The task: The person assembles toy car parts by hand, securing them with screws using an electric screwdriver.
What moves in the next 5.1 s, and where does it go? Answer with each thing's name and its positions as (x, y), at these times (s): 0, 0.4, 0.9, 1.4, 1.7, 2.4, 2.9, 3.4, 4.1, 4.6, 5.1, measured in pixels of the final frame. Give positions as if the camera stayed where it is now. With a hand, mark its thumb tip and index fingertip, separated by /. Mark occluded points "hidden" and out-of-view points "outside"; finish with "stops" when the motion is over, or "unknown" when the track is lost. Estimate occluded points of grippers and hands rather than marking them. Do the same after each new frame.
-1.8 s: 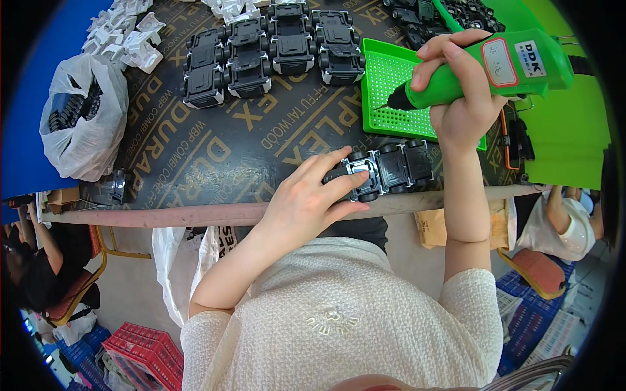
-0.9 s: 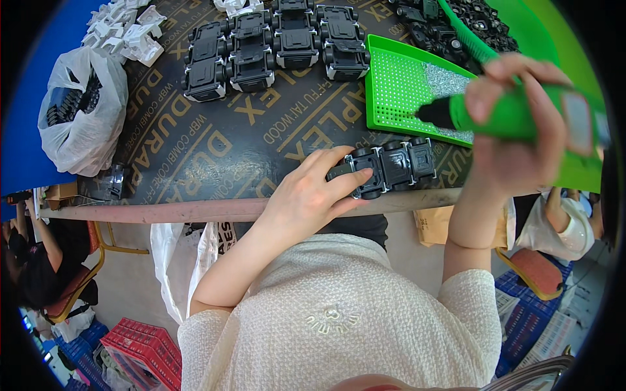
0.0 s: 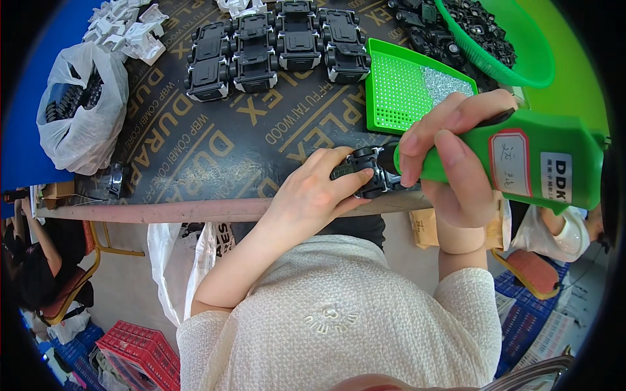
green electric screwdriver: (504, 158) (505, 94) (486, 73) (510, 171) (498, 144) (497, 92) (496, 92) (521, 211) (534, 139) (489, 82) (490, 86)
right hand: (440, 137)/(453, 114) (493, 77)/(490, 50) (460, 55)/(451, 39) (504, 163)/(509, 112) (428, 133)/(432, 103) (473, 68)/(471, 56) (472, 74)/(468, 55) (506, 201)/(518, 157) (540, 125)/(534, 94) (465, 64)/(459, 51) (455, 65)/(447, 63)

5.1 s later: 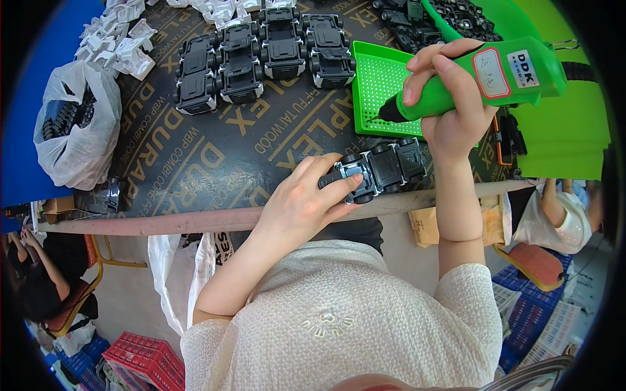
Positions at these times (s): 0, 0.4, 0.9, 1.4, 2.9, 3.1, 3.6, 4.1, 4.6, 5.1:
green electric screwdriver: (474, 79) (524, 165) (481, 202) (536, 207) (510, 185) (509, 183) (511, 181) (513, 183) (515, 177) (533, 184)
black toy car: (375, 171) (376, 171) (369, 167) (376, 171) (176, 256) (180, 235) hidden hidden hidden hidden
large white woven sack: (186, 273) (186, 273) (186, 273) (186, 273) (186, 273) (186, 273) (200, 259) (199, 251) (183, 260) (175, 266)
right hand: (437, 62)/(428, 60) (550, 162)/(549, 110) (429, 197)/(446, 154) (557, 206)/(567, 174) (526, 179)/(531, 150) (521, 175)/(524, 148) (520, 168)/(522, 143) (519, 169)/(523, 142) (522, 163)/(526, 135) (541, 170)/(548, 145)

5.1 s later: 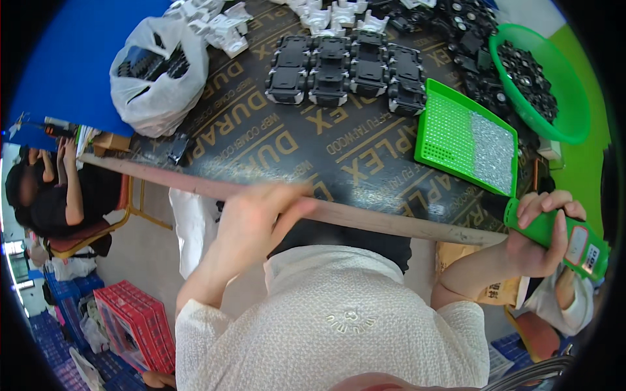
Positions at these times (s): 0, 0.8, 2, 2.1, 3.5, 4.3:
green electric screwdriver: (553, 235) (552, 167) (548, 173) (553, 202) (540, 160) (536, 199)
black toy car: (407, 80) (377, 159) (399, 192) (402, 194) hidden (402, 193)
left hand: (312, 216)/(303, 190) (376, 186)/(390, 157) (404, 218)/(421, 198) (407, 218)/(424, 199) unknown
right hand: (562, 223)/(571, 201) (552, 150)/(550, 133) (549, 159)/(548, 139) (564, 194)/(568, 164) (527, 137)/(524, 129) (517, 179)/(527, 150)

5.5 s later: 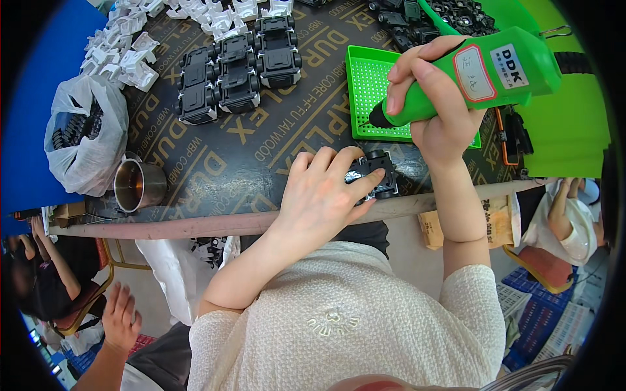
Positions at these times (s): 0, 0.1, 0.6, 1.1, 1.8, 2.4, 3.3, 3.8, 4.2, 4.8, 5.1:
green electric screwdriver: (465, 80) (467, 79) (515, 192) (522, 188) (501, 100) (522, 195) (498, 193) (494, 243) (503, 253) (540, 173) (503, 105)
left hand: (365, 200)/(377, 175) (364, 200)/(377, 176) (364, 198)/(375, 174) (363, 201)/(375, 176) (364, 199)/(376, 176) (364, 199)/(373, 174) (365, 200)/(373, 175) (370, 210)/(375, 144) (343, 211)/(335, 147) (383, 214)/(389, 172) (347, 209)/(361, 173)
right hand: (430, 71)/(422, 49) (439, 71)/(429, 48) (493, 181)/(501, 148) (497, 172)/(505, 138) (475, 80)/(472, 68) (538, 192)/(542, 145) (435, 184)/(454, 153) (474, 240)/(491, 195) (500, 249)/(525, 209) (551, 156)/(554, 126) (489, 81)/(486, 69)

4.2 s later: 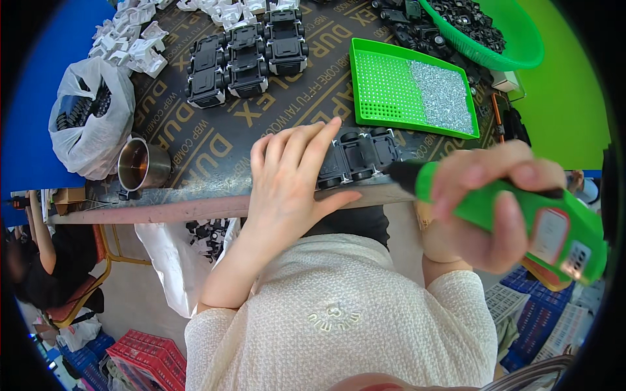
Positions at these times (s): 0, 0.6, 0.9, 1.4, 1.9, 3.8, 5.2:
green electric screwdriver: (509, 210) (536, 151) (498, 91) (493, 82) (508, 141) (471, 57) (478, 62)
black toy car: (347, 158) (360, 155) (362, 159) (373, 163) stops
left hand: (347, 195)/(340, 128) (386, 199)/(392, 156) (351, 194)/(365, 157) (360, 190)/(372, 159) stops
right hand: (506, 208)/(524, 164) (545, 135)/(547, 107) (484, 68)/(481, 58) (473, 62)/(466, 55) (496, 133)/(496, 90) (446, 40)/(441, 32) (461, 45)/(452, 31)

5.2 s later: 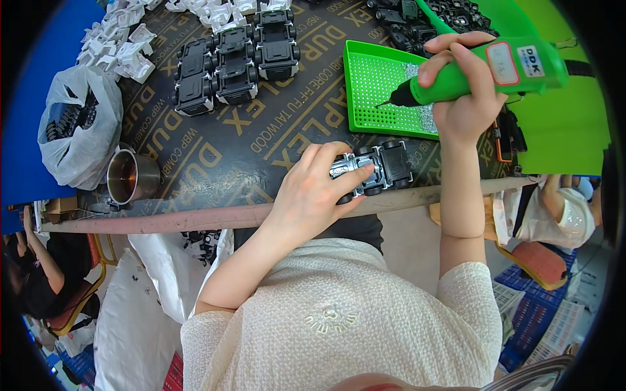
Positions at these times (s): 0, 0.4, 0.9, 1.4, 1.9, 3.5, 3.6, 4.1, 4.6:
green electric screwdriver: (482, 71) (475, 65) (472, 65) (514, 196) (497, 182) (507, 93) (515, 140) (499, 204) (484, 195)
right hand: (465, 53)/(456, 37) (450, 50)/(444, 37) (447, 48)/(438, 40) (527, 196)/(536, 151) (448, 173)/(462, 148) (500, 77)/(492, 53) (539, 132)/(533, 92) (470, 195)/(485, 153) (448, 190)/(461, 148)

